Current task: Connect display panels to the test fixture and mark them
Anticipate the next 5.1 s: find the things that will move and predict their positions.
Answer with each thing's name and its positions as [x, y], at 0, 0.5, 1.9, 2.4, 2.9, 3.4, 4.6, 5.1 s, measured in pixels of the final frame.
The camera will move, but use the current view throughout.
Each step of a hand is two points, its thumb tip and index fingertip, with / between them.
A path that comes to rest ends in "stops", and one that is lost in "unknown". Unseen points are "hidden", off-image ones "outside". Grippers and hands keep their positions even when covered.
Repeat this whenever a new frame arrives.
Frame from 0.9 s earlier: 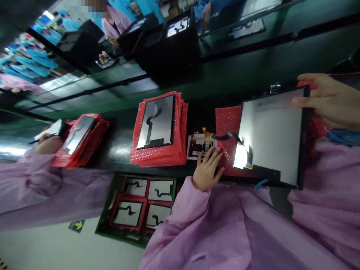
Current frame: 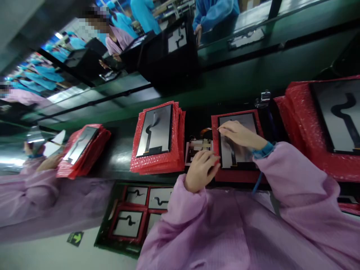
display panel with black flex cable: [238, 140] [238, 140] [238, 140] [241, 141] [241, 141] [241, 142] [155, 131] [155, 131]
red bubble-wrap sleeve: [238, 146] [238, 146] [238, 146] [240, 148] [240, 147] [238, 147] [154, 138] [154, 138]
left hand: [217, 161]/[220, 155] [215, 137]/[215, 141] [215, 135]/[215, 140] [229, 160]/[222, 142] [232, 169]/[230, 151] [226, 159]/[212, 145] [139, 146]/[135, 140] unknown
right hand: [220, 129]/[218, 132] [221, 138]/[220, 139] [217, 136]/[220, 139] [251, 113]/[246, 110] [254, 106]/[253, 109] [261, 100]/[269, 97] [259, 103]/[265, 89] [256, 111]/[257, 102]

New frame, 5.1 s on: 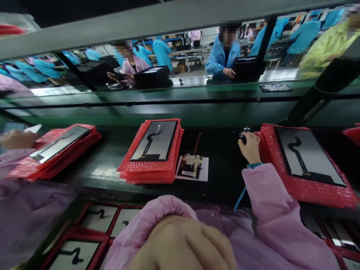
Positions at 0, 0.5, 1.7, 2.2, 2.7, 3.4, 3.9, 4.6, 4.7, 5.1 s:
display panel with black flex cable: [307, 154] [307, 154] [236, 164] [233, 165] [231, 163] stops
red bubble-wrap sleeve: [304, 162] [304, 162] [232, 171] [232, 169] [230, 166] stops
blue pen: [251, 149] [251, 149] [251, 149] [251, 149] [250, 149] [240, 185] [268, 182] [248, 184] [251, 184] [316, 195]
blue pen cap: hidden hidden hidden hidden hidden [224, 193] [212, 184] [216, 181] stops
right hand: [240, 139]/[240, 132] [275, 178]/[286, 167] [254, 182]/[254, 174] [251, 180]/[252, 172] [255, 160]/[256, 153] [227, 187]/[227, 194] [255, 175]/[256, 177] [233, 175]/[239, 186] [236, 175]/[240, 186] [283, 176]/[286, 177]

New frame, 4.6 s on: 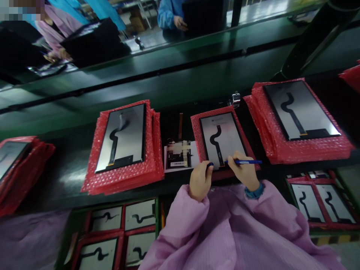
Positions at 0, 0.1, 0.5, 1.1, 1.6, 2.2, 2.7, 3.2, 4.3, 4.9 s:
blue pen: [245, 162] [248, 162] [328, 165] [244, 159] [252, 160] outside [350, 126] [334, 161] [248, 168] [250, 128]
blue pen cap: [210, 165] [210, 165] [210, 166] [210, 166] [210, 165] [211, 166] [210, 166] [216, 176] [223, 182] hidden
left hand: [211, 166]/[212, 164] [211, 166]/[212, 164] [212, 166]/[212, 165] [212, 166]/[212, 165] [211, 167]/[212, 165] [212, 166]/[212, 165] [213, 166]/[212, 165] [218, 176]/[221, 172] [227, 185]/[227, 176] [218, 168]/[215, 153]
right hand: [227, 155]/[235, 164] [231, 155]/[237, 164] [286, 147]/[288, 147] [227, 154]/[235, 163] [233, 152]/[238, 163] [329, 119]/[336, 127] [319, 124]/[326, 129] [309, 147]/[301, 152] [232, 164]/[226, 174] [241, 163]/[244, 151]

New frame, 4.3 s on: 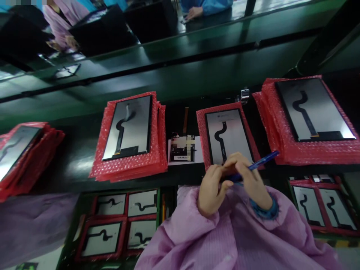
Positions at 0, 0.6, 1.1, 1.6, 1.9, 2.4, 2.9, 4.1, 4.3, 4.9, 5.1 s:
blue pen: [253, 167] [257, 127] stops
orange test fixture ribbon cable: [186, 120] [186, 120] [186, 120] [188, 116] [183, 119] [181, 113] [191, 120] [198, 134] stops
left hand: [231, 181]/[230, 173] [222, 164]/[220, 149] [211, 157]/[212, 144] [186, 125]/[181, 111] [188, 120]/[180, 112] [181, 108]/[186, 113] [193, 117]/[196, 121] [200, 134]/[201, 138] stops
right hand: [237, 162]/[230, 171] [245, 161]/[249, 149] [237, 151]/[240, 139] [216, 138]/[219, 120] [216, 138]/[218, 120] [214, 130]/[218, 104] [218, 118]/[206, 125] [206, 135]/[208, 141] stops

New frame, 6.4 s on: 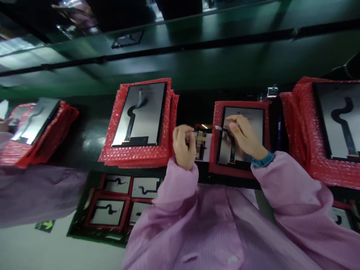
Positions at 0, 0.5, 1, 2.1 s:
display panel with black flex cable: [241, 139] [241, 139] [241, 139] [207, 127]
left hand: [192, 133]/[196, 131] [200, 158]/[204, 148] [212, 164]/[218, 155] [193, 123]/[207, 112]
right hand: [231, 123]/[225, 121] [244, 116]/[238, 116] [266, 159]/[265, 153] [224, 149]/[223, 131]

